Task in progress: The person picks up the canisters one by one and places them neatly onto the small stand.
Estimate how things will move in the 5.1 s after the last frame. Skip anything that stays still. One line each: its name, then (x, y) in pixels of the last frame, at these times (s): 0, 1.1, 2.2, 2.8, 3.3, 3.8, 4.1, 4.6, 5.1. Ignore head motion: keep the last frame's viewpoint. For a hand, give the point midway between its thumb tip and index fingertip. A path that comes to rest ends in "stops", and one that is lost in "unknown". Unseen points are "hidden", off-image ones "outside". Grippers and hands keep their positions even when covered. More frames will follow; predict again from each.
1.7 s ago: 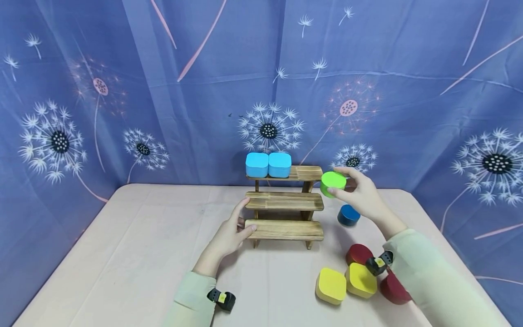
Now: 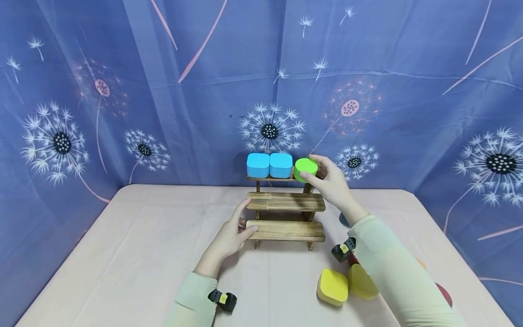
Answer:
right hand: (308, 163) (310, 166) (314, 161) (338, 170) (346, 186) (347, 191) (347, 194) (354, 197) (347, 200)

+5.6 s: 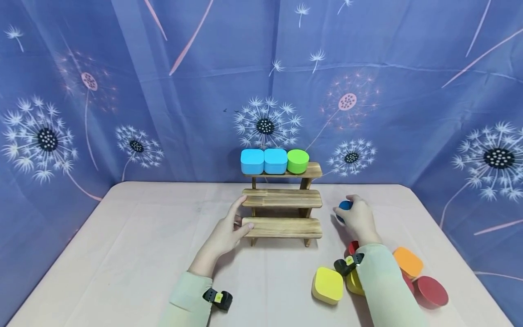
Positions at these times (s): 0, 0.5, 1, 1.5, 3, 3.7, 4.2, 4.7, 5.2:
dark blue round canister: (345, 212) (345, 212) (345, 212) (346, 209) (343, 186) (335, 171) (327, 169) (321, 163) (320, 162)
right hand: (345, 201) (347, 205) (348, 206) (348, 204) (341, 179) (332, 166) (325, 165) stops

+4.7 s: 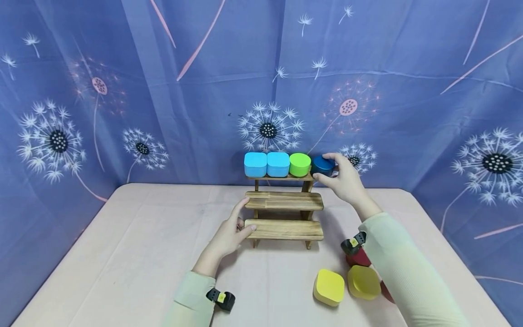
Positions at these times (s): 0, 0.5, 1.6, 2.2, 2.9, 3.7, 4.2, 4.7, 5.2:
right hand: (322, 164) (325, 165) (337, 172) (348, 201) (354, 227) (354, 247) (354, 248) stops

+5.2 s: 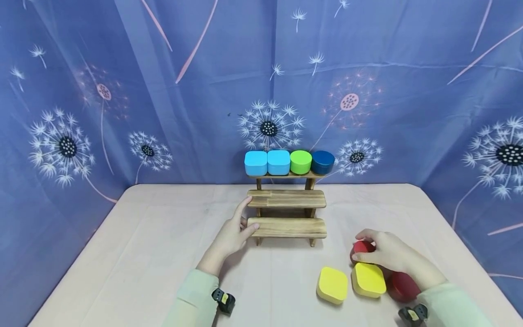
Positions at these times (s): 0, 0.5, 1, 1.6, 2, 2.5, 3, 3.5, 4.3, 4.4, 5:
red round canister: (363, 252) (358, 243) (353, 233) (348, 224) (343, 216) (339, 210) (335, 204) (326, 201) (310, 196) (308, 196) (294, 194)
right hand: (356, 249) (352, 240) (348, 230) (344, 217) (339, 210) (334, 205) (331, 199) (321, 198) (307, 191) (304, 191) (291, 190)

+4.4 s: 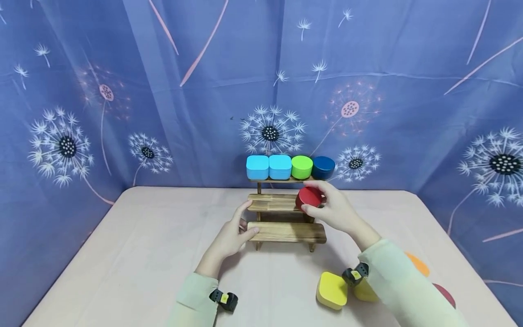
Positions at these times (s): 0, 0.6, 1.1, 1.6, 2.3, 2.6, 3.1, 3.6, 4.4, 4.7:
red round canister: (309, 200) (296, 198) (287, 195) (279, 196) (274, 198) stops
right hand: (306, 195) (293, 194) (287, 191) (279, 194) (273, 194) (272, 195) (273, 197) (287, 202) (334, 212) (349, 214)

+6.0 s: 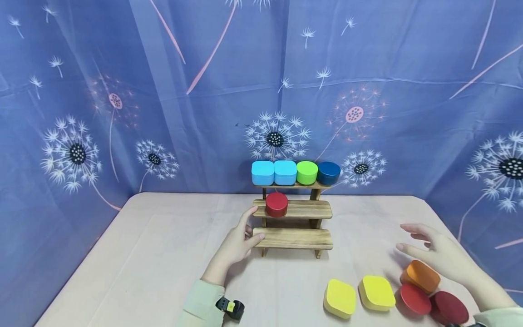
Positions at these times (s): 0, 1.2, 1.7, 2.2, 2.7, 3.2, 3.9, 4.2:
orange square canister: (420, 276) (418, 275) (413, 269) (403, 246) (385, 229) (367, 217) (336, 206) (328, 204)
right hand: (403, 236) (411, 266) (407, 259) (397, 235) (378, 218) (360, 210) (332, 203) (324, 200)

